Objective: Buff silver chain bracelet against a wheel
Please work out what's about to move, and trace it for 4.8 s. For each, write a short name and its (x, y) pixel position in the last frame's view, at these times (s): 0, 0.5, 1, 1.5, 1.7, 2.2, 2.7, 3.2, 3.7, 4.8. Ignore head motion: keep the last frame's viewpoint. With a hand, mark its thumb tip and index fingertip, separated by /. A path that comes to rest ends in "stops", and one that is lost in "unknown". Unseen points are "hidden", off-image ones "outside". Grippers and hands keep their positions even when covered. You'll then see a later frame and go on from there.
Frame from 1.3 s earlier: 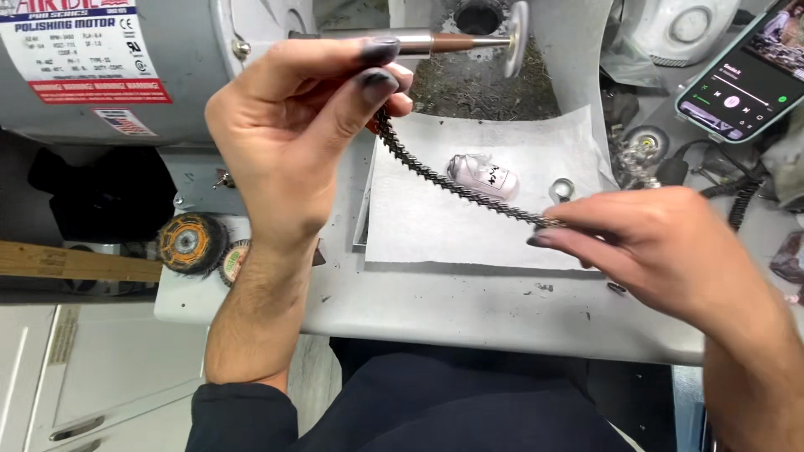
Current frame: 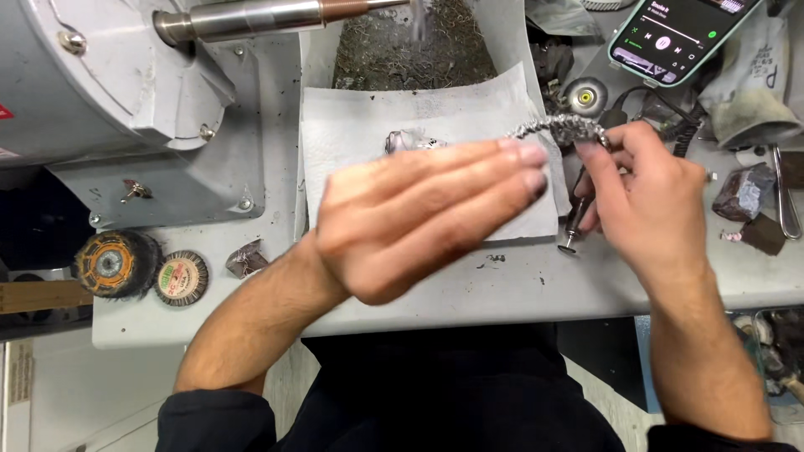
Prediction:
silver chain bracelet: (568, 127) (535, 134) (454, 145) (478, 151) (477, 151) (461, 176) (452, 135) (487, 120) (495, 123) (531, 76)
left hand: (508, 213)/(534, 180) (398, 176)/(398, 157) (370, 113)/(371, 98) (399, 119)/(401, 105) (390, 138)/(387, 113) (385, 125)/(385, 99) (387, 94)/(378, 84) (382, 87)/(377, 75) (382, 87)/(365, 81) (405, 132)/(379, 127)
right hand: (587, 146)/(598, 159) (521, 149)/(517, 136) (471, 154)/(475, 119) (514, 140)/(510, 107) (507, 124)/(504, 107) (430, 144)/(432, 123) (446, 103)/(451, 81) (496, 76)/(458, 110) (481, 125)/(461, 91) (605, 42)/(567, 111)

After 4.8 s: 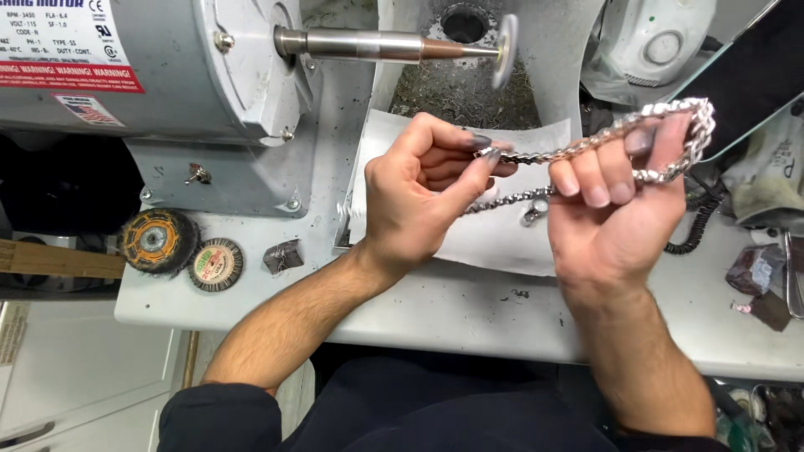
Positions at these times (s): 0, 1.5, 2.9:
silver chain bracelet: (616, 136) (498, 208) (552, 142)
left hand: (493, 163)/(470, 155) (404, 172)/(394, 161) (453, 108)/(452, 103)
right hand: (681, 119)/(638, 169) (513, 212)/(506, 208) (501, 105)/(512, 101)

